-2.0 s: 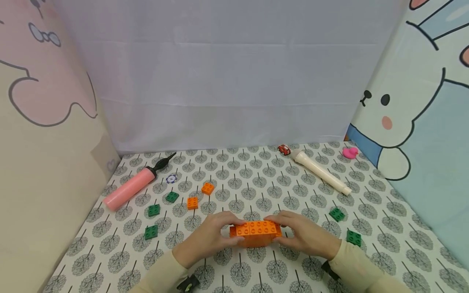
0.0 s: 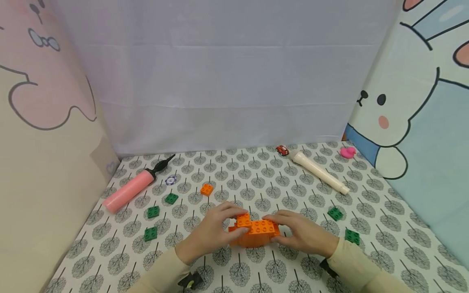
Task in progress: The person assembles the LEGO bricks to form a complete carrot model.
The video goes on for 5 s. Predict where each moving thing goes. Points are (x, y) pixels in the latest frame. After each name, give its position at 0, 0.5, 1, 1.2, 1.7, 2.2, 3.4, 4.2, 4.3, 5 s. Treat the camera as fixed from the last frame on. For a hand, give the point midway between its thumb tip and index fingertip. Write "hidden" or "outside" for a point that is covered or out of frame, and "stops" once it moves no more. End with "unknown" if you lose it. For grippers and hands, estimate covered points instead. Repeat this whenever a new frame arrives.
small orange LEGO brick: (207, 190) (207, 190) (207, 190) (207, 190) (207, 190) (207, 190) (238, 202) (262, 221) stops
left hand: (247, 222) (250, 224) (251, 225) (251, 226) (252, 225) (243, 213) (240, 203) (264, 222) (264, 223) (261, 225)

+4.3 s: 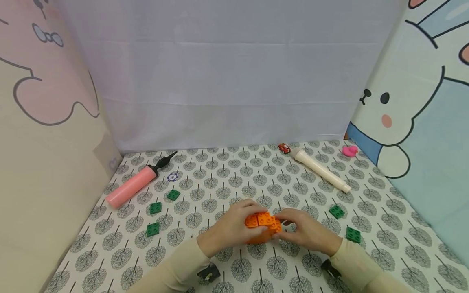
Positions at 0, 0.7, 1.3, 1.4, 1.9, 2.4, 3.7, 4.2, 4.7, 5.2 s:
green LEGO brick: (152, 230) (152, 230) (152, 230) (152, 230) (153, 228) (155, 229) (243, 218) stops
left hand: (266, 220) (263, 222) (247, 219) (230, 218) (163, 226) (160, 229) (245, 220) (245, 220) (187, 202) (156, 209)

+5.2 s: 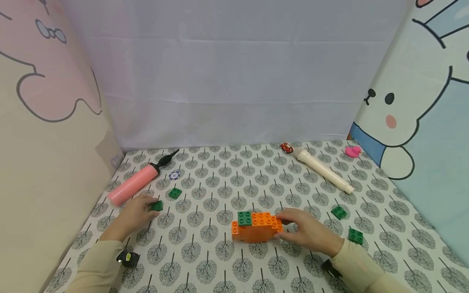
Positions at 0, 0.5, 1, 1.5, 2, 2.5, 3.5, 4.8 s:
green LEGO brick: (157, 206) (183, 196) (247, 205) (258, 217) stops
green LEGO brick: (355, 236) (355, 236) (355, 236) (355, 236) (355, 236) (355, 236) (336, 220) (271, 217)
left hand: (158, 207) (185, 197) (249, 206) (260, 217) (260, 219) stops
right hand: (270, 228) (271, 227) (270, 228) (270, 228) (270, 228) (273, 227) (332, 223) (268, 218)

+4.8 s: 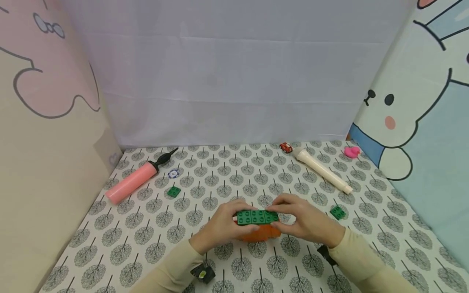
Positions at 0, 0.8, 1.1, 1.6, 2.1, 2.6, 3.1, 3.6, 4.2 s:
green LEGO brick: (338, 212) (337, 211) (338, 211) (302, 207) (280, 214) stops
left hand: (258, 220) (258, 220) (258, 221) (258, 221) (258, 220) (257, 220) (258, 220) (210, 195) (176, 190)
right hand: (268, 217) (327, 210) (331, 212) (298, 208) (276, 216) stops

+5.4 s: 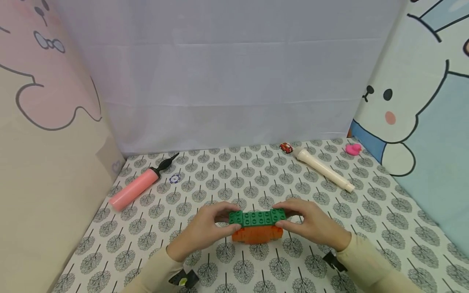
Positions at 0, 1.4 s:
left hand: (240, 220) (231, 230)
right hand: (273, 216) (279, 230)

